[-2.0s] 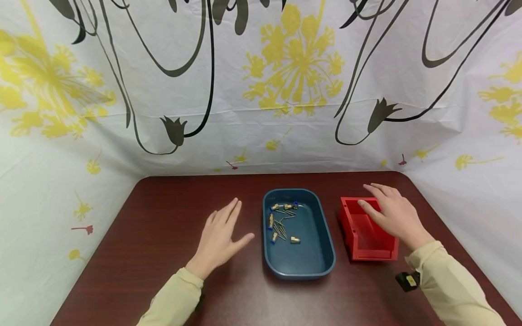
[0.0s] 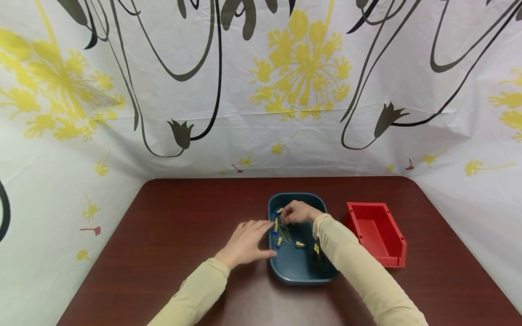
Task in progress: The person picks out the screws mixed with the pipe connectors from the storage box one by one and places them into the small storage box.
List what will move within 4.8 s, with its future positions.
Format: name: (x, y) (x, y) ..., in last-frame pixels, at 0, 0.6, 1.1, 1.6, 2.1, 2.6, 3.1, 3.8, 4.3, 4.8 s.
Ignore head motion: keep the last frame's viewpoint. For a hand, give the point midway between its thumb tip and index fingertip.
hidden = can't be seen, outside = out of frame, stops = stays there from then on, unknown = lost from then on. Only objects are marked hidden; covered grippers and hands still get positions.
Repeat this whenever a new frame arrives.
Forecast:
thin brass screw: hidden hidden (282, 225) (284, 222) (289, 216) (300, 207) (319, 197) (350, 196) (368, 204) (373, 213)
right hand: (288, 221) (287, 228) (287, 227) (289, 222) (295, 215) (304, 207) (324, 199) (356, 199) (373, 207) (377, 214)

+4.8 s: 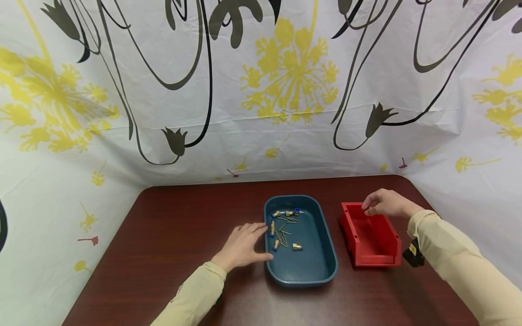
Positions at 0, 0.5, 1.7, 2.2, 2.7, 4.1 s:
thin brass screw: (365, 212) (356, 221) stops
right hand: (370, 212) (365, 207) (299, 206) (289, 215) (288, 224) (286, 232)

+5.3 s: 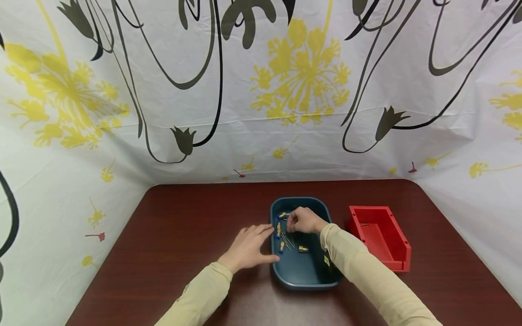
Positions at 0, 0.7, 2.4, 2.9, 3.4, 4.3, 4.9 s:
thin brass screw: (290, 229) (289, 223) (353, 207) (367, 212) (384, 245) stops
right hand: (294, 230) (293, 221) (357, 207) (371, 212) (368, 211) (313, 209) (297, 217)

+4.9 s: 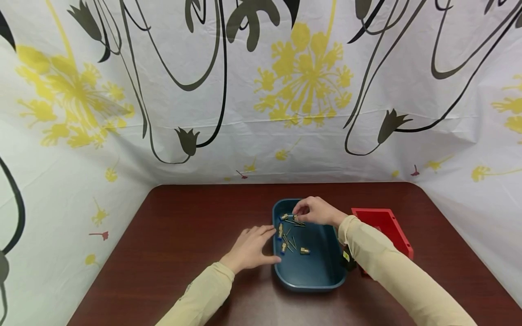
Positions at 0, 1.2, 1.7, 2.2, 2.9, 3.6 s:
right hand: (299, 218) (297, 234) (298, 238) (297, 238) (295, 239) (295, 234)

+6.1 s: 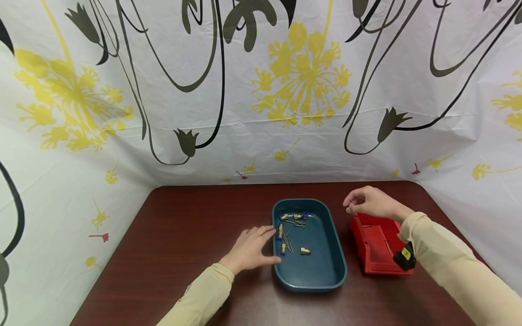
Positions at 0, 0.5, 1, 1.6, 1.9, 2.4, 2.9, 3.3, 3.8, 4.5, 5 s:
thin brass screw: (347, 209) (366, 210) (377, 217) (383, 236) (383, 236) (383, 236) hidden hidden hidden hidden hidden
right hand: (351, 209) (370, 210) (381, 215) (377, 213) (368, 206) (344, 201) (313, 209) (301, 218) (294, 230) (295, 241) (292, 241)

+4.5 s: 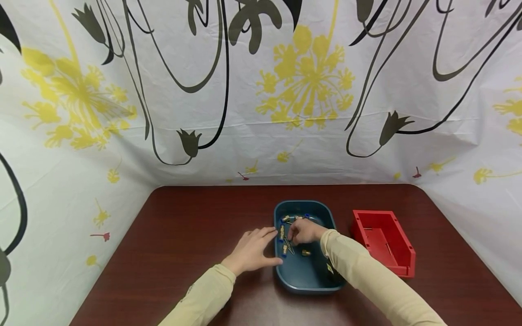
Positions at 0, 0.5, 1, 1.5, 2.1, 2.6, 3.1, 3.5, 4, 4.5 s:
thin brass screw: hidden hidden (288, 240) (291, 241) (292, 240) (293, 230) (298, 222) (306, 217) (320, 212) (332, 208)
right hand: (296, 243) (294, 242) (293, 244) (297, 244) (298, 242) (300, 231) (305, 223) (313, 218) (326, 212) (338, 209)

